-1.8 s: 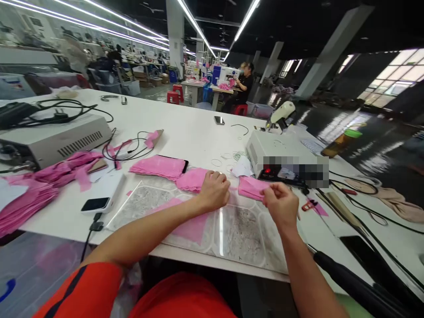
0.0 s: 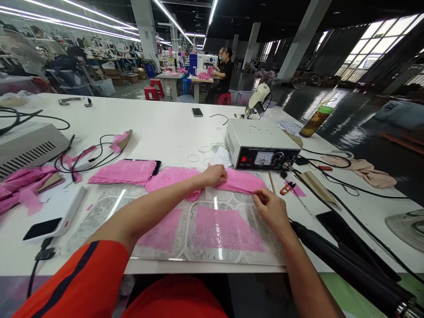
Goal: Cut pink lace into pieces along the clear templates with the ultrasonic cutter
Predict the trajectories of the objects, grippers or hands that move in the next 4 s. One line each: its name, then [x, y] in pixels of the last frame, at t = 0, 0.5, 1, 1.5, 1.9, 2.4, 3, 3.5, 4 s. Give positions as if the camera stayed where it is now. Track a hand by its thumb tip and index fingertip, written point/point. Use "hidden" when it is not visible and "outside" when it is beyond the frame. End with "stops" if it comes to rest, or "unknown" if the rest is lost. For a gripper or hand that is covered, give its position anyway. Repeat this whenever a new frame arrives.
pink mesh fabric piece: [240, 181] [233, 180] [228, 206] [227, 220] [232, 221] [228, 230] [233, 228] stops
left hand: [229, 181]/[229, 175] [231, 176]/[230, 172] [212, 204]/[210, 210] [206, 227]/[204, 233] [207, 225]/[204, 234] [206, 231]/[203, 240] [205, 235]/[204, 239] [206, 234]/[206, 238] [226, 235]/[224, 239]
right hand: [254, 195]/[252, 196] [241, 186]/[241, 181] [248, 218]/[242, 218] [257, 232]/[253, 227] [262, 226]/[262, 230] [266, 241]/[264, 244] [270, 239]/[270, 247] [265, 240]/[266, 245] [259, 238]/[260, 244]

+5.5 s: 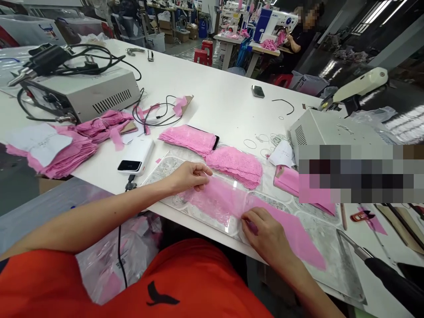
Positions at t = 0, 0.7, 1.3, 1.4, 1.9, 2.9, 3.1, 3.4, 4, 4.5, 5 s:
black handheld ultrasonic cutter: [394, 281] [394, 281] [394, 281] [394, 281] [394, 281] [394, 281] [394, 281] [394, 281] [394, 281] [394, 281] outside
pink mesh fabric piece: [223, 196] [206, 197] [205, 195] [205, 195] [210, 197] [204, 185] stops
left hand: [210, 182]/[211, 177] [177, 185]/[184, 181] [180, 185]/[188, 182] [180, 185]/[189, 183] [181, 186]/[188, 182] [220, 217]/[237, 207] [242, 224]/[259, 217] [249, 226]/[270, 220] [248, 224]/[268, 219] [246, 220]/[259, 213] [292, 233]/[306, 236]
right hand: [245, 218]/[243, 222] [234, 203]/[232, 199] [230, 193]/[230, 198] [230, 193]/[230, 197] [240, 206]/[237, 207] [299, 242]/[293, 235] [321, 255]/[316, 244] [339, 271]/[336, 258] [325, 266]/[326, 252] [335, 274]/[336, 264] [409, 284]/outside

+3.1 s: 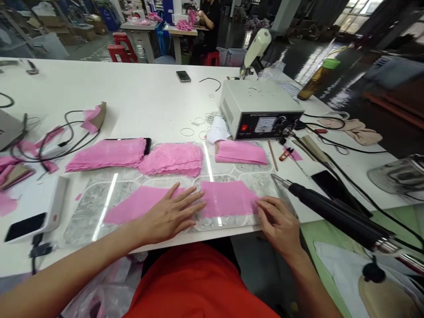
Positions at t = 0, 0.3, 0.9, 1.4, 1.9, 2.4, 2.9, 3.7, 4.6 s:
black handheld ultrasonic cutter: [335, 216] [335, 216] [335, 216] [335, 216] [335, 213] [382, 215] [390, 234] [384, 230] [341, 230]
left hand: [191, 221]/[205, 204] [200, 218]/[215, 202] [199, 216]/[214, 202] [196, 214]/[207, 200] [235, 203]/[247, 199] [246, 211]/[259, 206] [247, 211]/[257, 207] [247, 211]/[258, 208] [198, 209]/[215, 205]
right hand: [260, 208]/[254, 202] [275, 213]/[270, 204] [268, 214]/[264, 203] [274, 217]/[272, 209] [309, 198]/[333, 192] [373, 203]/[358, 189] [375, 222]/[356, 212] [359, 218]/[346, 211] [354, 234]/[332, 213]

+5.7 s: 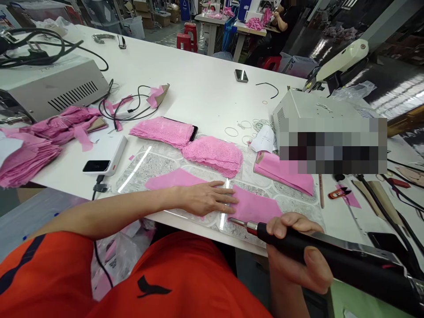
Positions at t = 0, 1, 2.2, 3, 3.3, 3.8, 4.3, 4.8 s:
black handheld ultrasonic cutter: [335, 263] [286, 245] [279, 240] [256, 222] [216, 204] [193, 193] [217, 186] [216, 181]
left hand: [215, 208]/[233, 214] [189, 219]/[203, 207] [189, 224]/[204, 206] [154, 185]/[171, 183] [137, 188]/[162, 185] [142, 187]/[165, 184] [148, 185]/[169, 183] [145, 184]/[169, 180]
right hand: [309, 249]/[298, 230] [274, 242]/[266, 223] [261, 237]/[254, 219] [254, 219]/[249, 198] [209, 199]/[206, 178] [183, 188]/[179, 171] [205, 180]/[204, 165] [205, 176]/[203, 161]

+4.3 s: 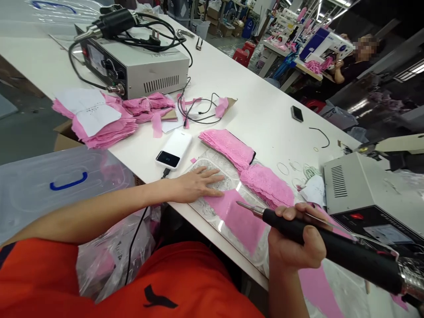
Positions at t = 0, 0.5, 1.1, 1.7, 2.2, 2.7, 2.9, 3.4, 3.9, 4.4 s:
black handheld ultrasonic cutter: [331, 246] [327, 239] [294, 223] [278, 213] [282, 213] [283, 209] [283, 208] [336, 217] [319, 209] [317, 206]
left hand: [202, 189]/[222, 196] [200, 188]/[224, 193] [189, 186]/[211, 193] [190, 188]/[209, 196] [189, 188]/[208, 195] [189, 186]/[207, 194] [189, 186]/[207, 194] [213, 195]/[224, 199] [227, 201]/[233, 203] [227, 201]/[233, 203]
right hand: [304, 228]/[306, 211] [304, 223]/[305, 207] [269, 209]/[268, 198] [255, 202]/[255, 192] [257, 199]/[258, 193] [256, 195]/[260, 189] [253, 194]/[256, 191] [308, 197]/[312, 192] [295, 192]/[297, 189] [292, 188]/[295, 188]

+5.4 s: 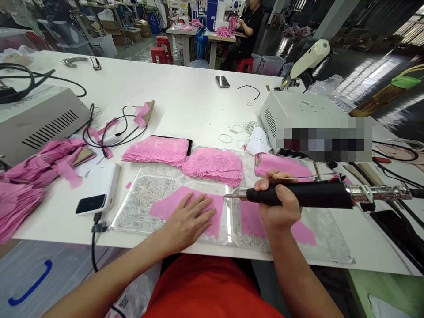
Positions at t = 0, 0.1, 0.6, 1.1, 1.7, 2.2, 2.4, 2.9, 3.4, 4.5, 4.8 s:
black handheld ultrasonic cutter: [305, 195] [304, 195] [297, 193] [309, 198] [302, 204] [308, 208] [301, 210] [299, 209] [275, 197] [241, 186] [237, 185]
left hand: [208, 221]/[215, 212] [208, 221]/[215, 212] [208, 221]/[216, 212] [211, 232]/[218, 221] [213, 246]/[222, 234] [214, 254]/[222, 238] [214, 256]/[222, 239] [213, 255]/[221, 239] [181, 215]/[188, 204] [167, 225]/[173, 215] [165, 227]/[170, 216]
right hand: [277, 187]/[276, 180] [276, 188]/[275, 180] [271, 187]/[270, 181] [280, 192]/[279, 186] [274, 202]/[272, 193] [280, 206]/[275, 198] [276, 211]/[270, 201] [274, 208]/[270, 202] [252, 188]/[252, 183] [219, 179]/[221, 177] [217, 180]/[219, 178]

